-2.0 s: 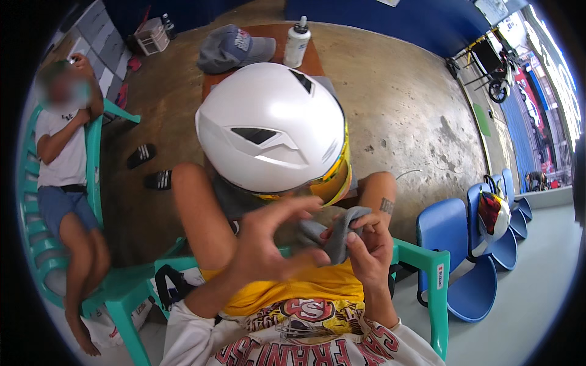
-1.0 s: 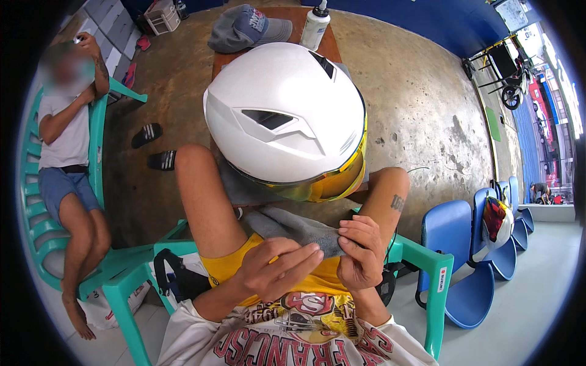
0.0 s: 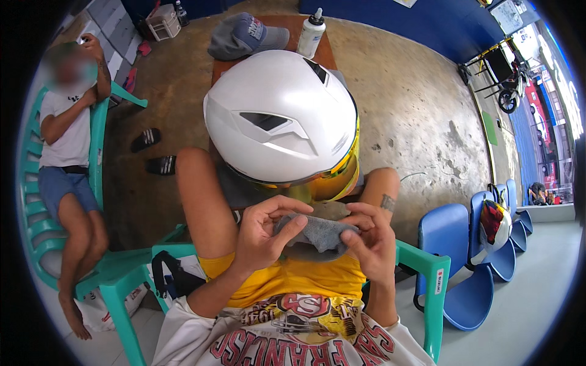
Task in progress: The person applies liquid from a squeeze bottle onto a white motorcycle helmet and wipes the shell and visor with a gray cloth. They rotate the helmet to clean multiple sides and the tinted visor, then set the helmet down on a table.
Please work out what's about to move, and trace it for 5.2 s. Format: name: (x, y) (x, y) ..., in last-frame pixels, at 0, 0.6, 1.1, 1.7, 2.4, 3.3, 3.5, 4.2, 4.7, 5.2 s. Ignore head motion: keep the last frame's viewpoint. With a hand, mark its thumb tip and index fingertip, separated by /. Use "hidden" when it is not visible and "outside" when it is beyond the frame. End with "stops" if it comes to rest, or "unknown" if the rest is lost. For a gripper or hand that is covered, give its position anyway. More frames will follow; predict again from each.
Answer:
white motorcycle helmet: (282, 124) (282, 124) (282, 124) (282, 124) (282, 124) (275, 128) (264, 130) (270, 125) (278, 122) (282, 120)
gray wiping cloth: (315, 238) (321, 245) (320, 242) (327, 254) (327, 218) (279, 201) (276, 204) (259, 195) (299, 205) (337, 189)
left hand: (306, 220)/(309, 209) (315, 259)/(312, 244) (302, 249)/(308, 229) (306, 260)/(325, 244) (254, 146)/(243, 109) (264, 75)/(267, 56) (254, 83)/(264, 61) (259, 79)/(266, 56) (257, 88)/(270, 58) (256, 89)/(268, 60)
right hand: (340, 233)/(344, 220) (345, 221)/(339, 222) (344, 245)/(334, 236) (340, 263)/(339, 251) (361, 189)/(361, 174) (300, 190)/(292, 179) (297, 191)/(297, 182) (274, 194)/(271, 183) (327, 167)/(352, 176) (345, 149)/(369, 156)

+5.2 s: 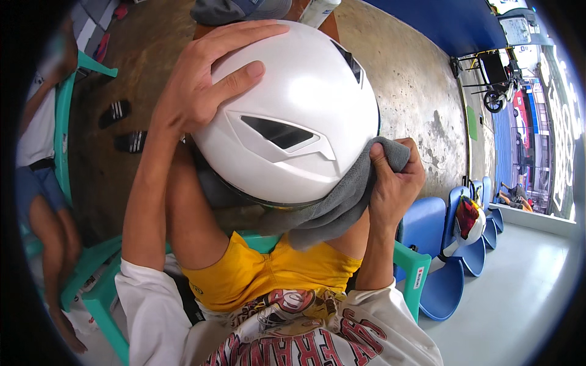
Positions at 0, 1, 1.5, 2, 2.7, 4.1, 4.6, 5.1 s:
white motorcycle helmet: (286, 114) (285, 111) (287, 101) (288, 113) (287, 114) (266, 110) stops
gray wiping cloth: (343, 201) (310, 206) (272, 192) (324, 185) (350, 195) (206, 243) (179, 256) (178, 288)
left hand: (261, 75)/(280, 33) (262, 72)/(278, 32) (258, 77)/(276, 31) (256, 86)/(267, 33) (251, 62)/(270, 24) (238, 305)/(221, 274) (189, 283)/(197, 274) (157, 312)/(155, 300)
right hand: (358, 157)/(381, 167) (308, 164)/(358, 178) (285, 169)/(329, 175) (346, 139)/(364, 146) (362, 164)/(383, 159) (243, 285)/(243, 274) (209, 269)/(190, 247) (239, 297)/(218, 291)

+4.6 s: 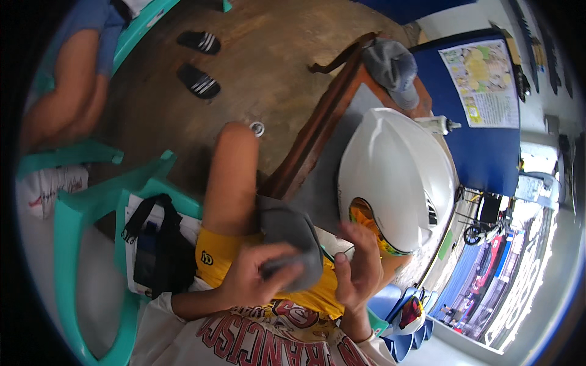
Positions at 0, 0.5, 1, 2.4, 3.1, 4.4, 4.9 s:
white motorcycle helmet: (396, 181) (396, 181) (396, 181) (390, 179) (385, 195) (359, 178) (377, 192)
gray wiping cloth: (291, 245) (266, 271) (275, 240) (276, 201) (330, 211) (310, 234) (332, 240)
left hand: (298, 275)/(301, 268) (248, 296)/(246, 280) (283, 205)/(296, 204) (314, 171)/(319, 170) (378, 197)/(381, 189) (346, 231)/(362, 207) (372, 251)/(374, 252)
right hand: (326, 269)/(335, 247) (306, 298)/(302, 288) (461, 260)/(459, 245) (452, 180)/(442, 176) (421, 201)/(413, 192) (432, 187)/(419, 179) (386, 273)/(403, 259)

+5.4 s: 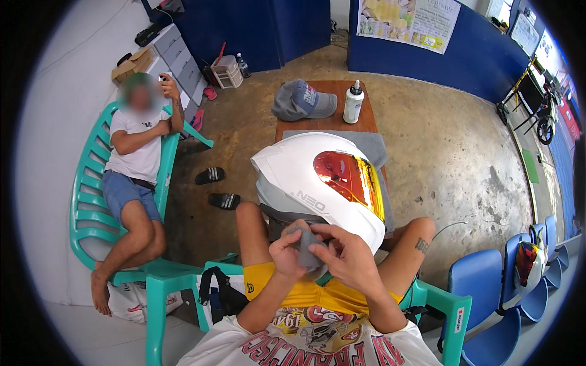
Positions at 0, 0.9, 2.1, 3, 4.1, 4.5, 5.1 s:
white motorcycle helmet: (320, 188) (324, 191) (318, 159) (318, 173) (315, 176) stops
gray wiping cloth: (309, 247) (425, 365) (388, 279) stops
white squeeze bottle: (353, 104) (353, 104) (353, 104) (353, 104) (467, 187) (484, 181) (305, 122)
left hand: (291, 234)/(302, 238) (288, 210)/(297, 198) (271, 166)/(282, 152) (303, 213)/(311, 198) (324, 189)/(323, 181) (339, 195)/(328, 182) (347, 200)/(338, 186)
right hand: (314, 247)/(317, 228) outside (352, 249)/(358, 228) (358, 125)/(371, 115) (469, 225)/(490, 196) (550, 193)/(540, 145) (350, 105)/(369, 62)

